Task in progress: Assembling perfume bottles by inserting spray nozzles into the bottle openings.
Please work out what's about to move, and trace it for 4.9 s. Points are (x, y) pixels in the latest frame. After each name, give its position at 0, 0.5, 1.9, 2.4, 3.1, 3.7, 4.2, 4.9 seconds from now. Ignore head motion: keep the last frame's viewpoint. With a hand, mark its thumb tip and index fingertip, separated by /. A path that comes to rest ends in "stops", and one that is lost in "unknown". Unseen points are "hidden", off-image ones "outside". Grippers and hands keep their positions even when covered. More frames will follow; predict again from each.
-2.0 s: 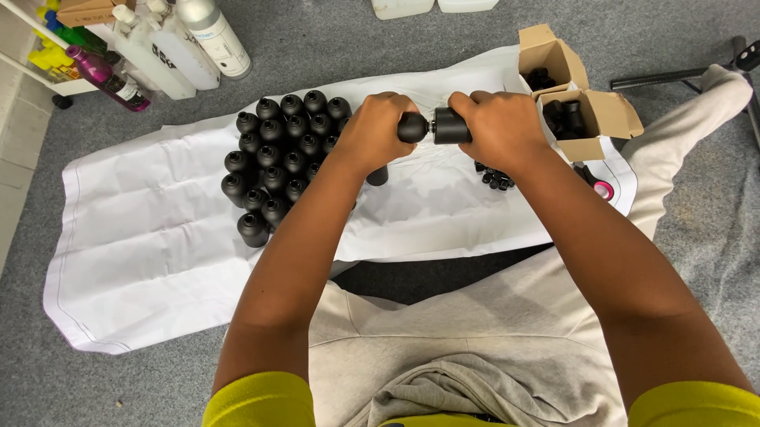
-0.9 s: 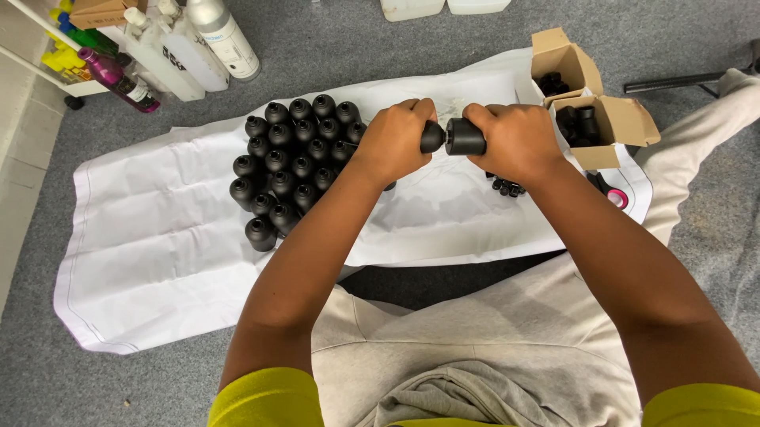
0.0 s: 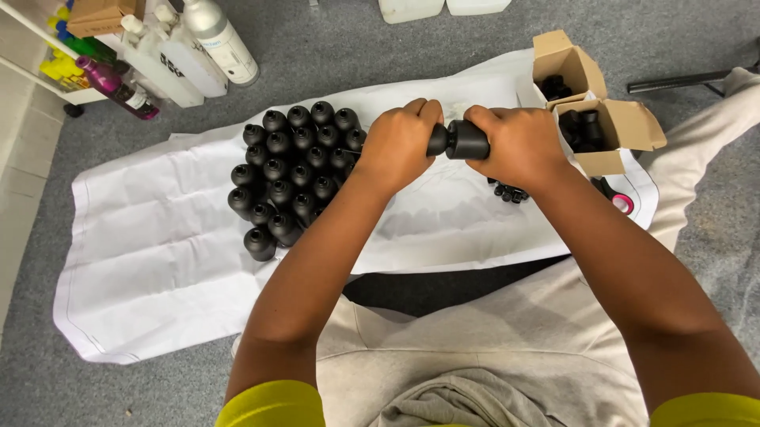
matte black perfume bottle: (436, 140) (434, 146) (435, 151) (419, 150) (457, 160) (450, 187) (446, 184) (445, 184)
black cylindrical pressing tool: (473, 140) (470, 155) (478, 156) (482, 148) (537, 115) (601, 66) (538, 115) (523, 149)
left hand: (420, 148)/(431, 125) (419, 150)/(430, 130) (420, 155)/(433, 139) (414, 157)/(420, 141) (491, 165)/(466, 145) (470, 188)/(457, 169) stops
right hand: (476, 151)/(472, 122) (476, 156)/(474, 129) (478, 157)/(478, 134) (483, 147)/(490, 127) (496, 127)/(538, 90) (582, 63)/(594, 40) (522, 125)/(540, 95) (538, 130)/(524, 121)

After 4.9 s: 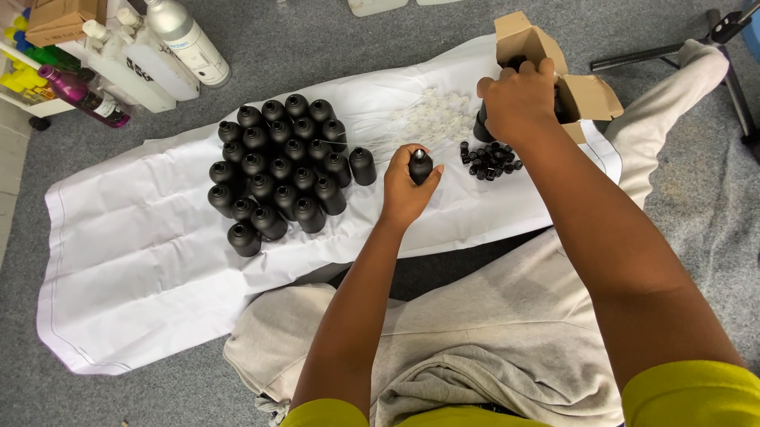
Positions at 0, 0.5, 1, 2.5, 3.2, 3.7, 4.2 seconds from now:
small black spray nozzle: hidden hidden hidden hidden (458, 113) (438, 128) (427, 141)
right hand: (504, 110)/(490, 102) (486, 120)/(486, 96) (492, 86)/(487, 92) (469, 133)/(476, 149) (466, 116)/(459, 104) (445, 126)/(439, 119) (431, 139)/(429, 126)

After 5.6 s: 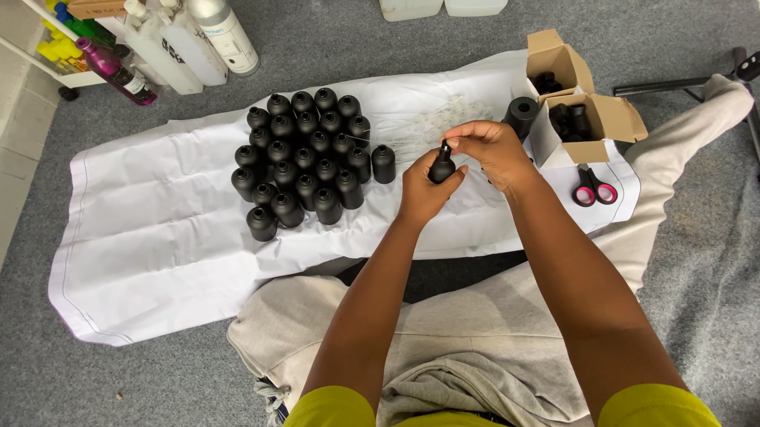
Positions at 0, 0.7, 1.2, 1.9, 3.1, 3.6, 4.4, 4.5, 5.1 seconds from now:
matte black perfume bottle: (441, 170) (442, 146) (442, 146) (444, 148) (443, 164) stops
small black spray nozzle: (445, 145) (448, 120) (449, 121) (449, 125) (447, 143) (444, 146) stops
left hand: (459, 169)/(454, 160) (464, 152)/(456, 145) (463, 155)/(461, 143) (465, 156)/(462, 148) (458, 167)/(458, 160) stops
right hand: (448, 143)/(447, 133) (450, 118)/(450, 108) (450, 120)/(450, 108) (451, 124)/(451, 114) (459, 125)/(446, 136) (446, 142)/(443, 135) (448, 131)/(444, 147) stops

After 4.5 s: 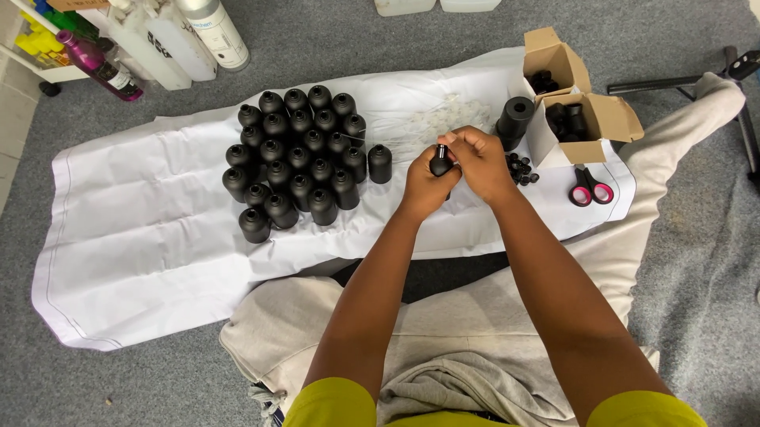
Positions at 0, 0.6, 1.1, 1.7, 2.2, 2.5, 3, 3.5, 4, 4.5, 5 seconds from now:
small black spray nozzle: (442, 147) (443, 148) (442, 148) (448, 147) (447, 143) (447, 142) (450, 145) (450, 148) (450, 151) (448, 151) (424, 138)
left hand: (455, 168)/(454, 162) (458, 167)/(455, 163) (457, 165)/(452, 167) (459, 168)/(458, 164) (464, 168)/(458, 160) (462, 167)/(457, 158) (469, 164)/(459, 153) (465, 165)/(459, 158) (465, 167)/(459, 157) (462, 173)/(455, 156) (440, 143)/(440, 144)
right hand: (448, 131)/(443, 149) (450, 134)/(445, 152) (449, 135)/(446, 153) (460, 131)/(449, 126) (449, 134)/(440, 134) (449, 131)/(443, 135) (466, 121)/(462, 119) (455, 137)/(457, 154) (468, 128)/(468, 143) (450, 139)/(448, 147) (453, 142)/(448, 143)

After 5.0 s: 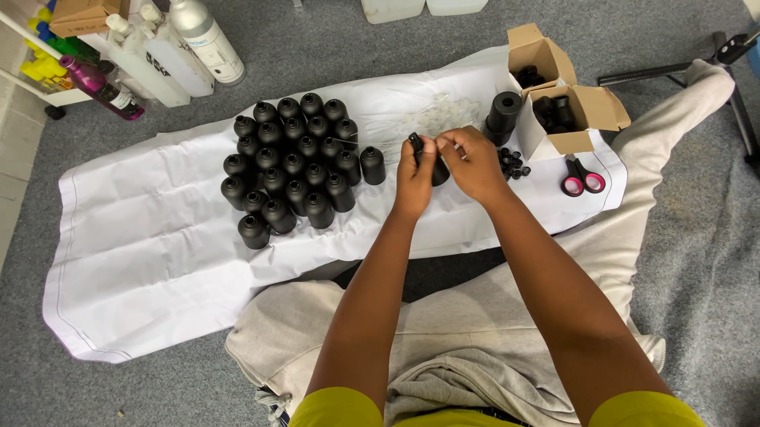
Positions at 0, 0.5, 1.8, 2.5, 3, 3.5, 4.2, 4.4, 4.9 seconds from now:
small black spray nozzle: (413, 138) (418, 135) (439, 118) (449, 143) (450, 143) (448, 143) (441, 134) (442, 131) hidden
black bottle cap: hidden hidden hidden hidden hidden (553, 58) (458, 115) (452, 119) (442, 130)
left hand: (428, 142)/(429, 142) (409, 142)/(434, 133) (419, 140)/(440, 153) (465, 165)/(450, 153) (464, 167)/(450, 154) (464, 164)/(449, 155) (459, 158)/(445, 152) (460, 157)/(444, 151) (455, 158)/(443, 157)
right hand: (442, 140)/(437, 141) (431, 176)/(433, 139) (453, 120)/(446, 133) (562, 87)/(564, 86) (535, 97)/(550, 97) (555, 56)/(562, 49) (466, 114)/(466, 103) (459, 116)/(457, 107) (449, 132)/(441, 118)

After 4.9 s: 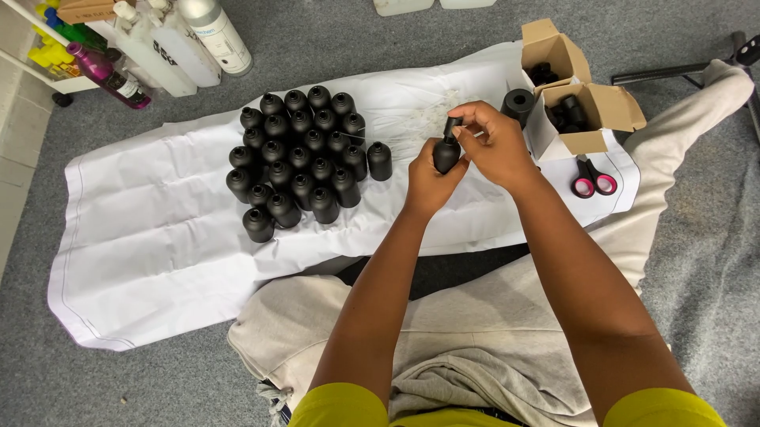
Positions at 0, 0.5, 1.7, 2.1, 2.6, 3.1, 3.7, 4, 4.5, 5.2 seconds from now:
black bottle cap: (452, 127) (451, 129) (455, 132) (458, 139) (462, 138) (468, 135) (475, 123) (459, 134) (449, 140) (449, 137)
left hand: (465, 156)/(452, 154) (462, 159)/(451, 156) (456, 163)/(450, 158) (455, 166)/(450, 159) (456, 168)/(451, 161) (456, 167)/(453, 160) (453, 166)/(451, 159) (453, 166)/(449, 161) (459, 159)/(448, 164) (453, 166)/(448, 162)
right hand: (460, 130)/(452, 115) (456, 135)/(451, 120) (457, 140)/(453, 120) (468, 136)/(458, 125) (461, 141)/(456, 132) (452, 131)/(467, 136) (460, 121)/(460, 119) (448, 132)/(449, 129) (440, 140)/(444, 134) (461, 115)/(440, 113)

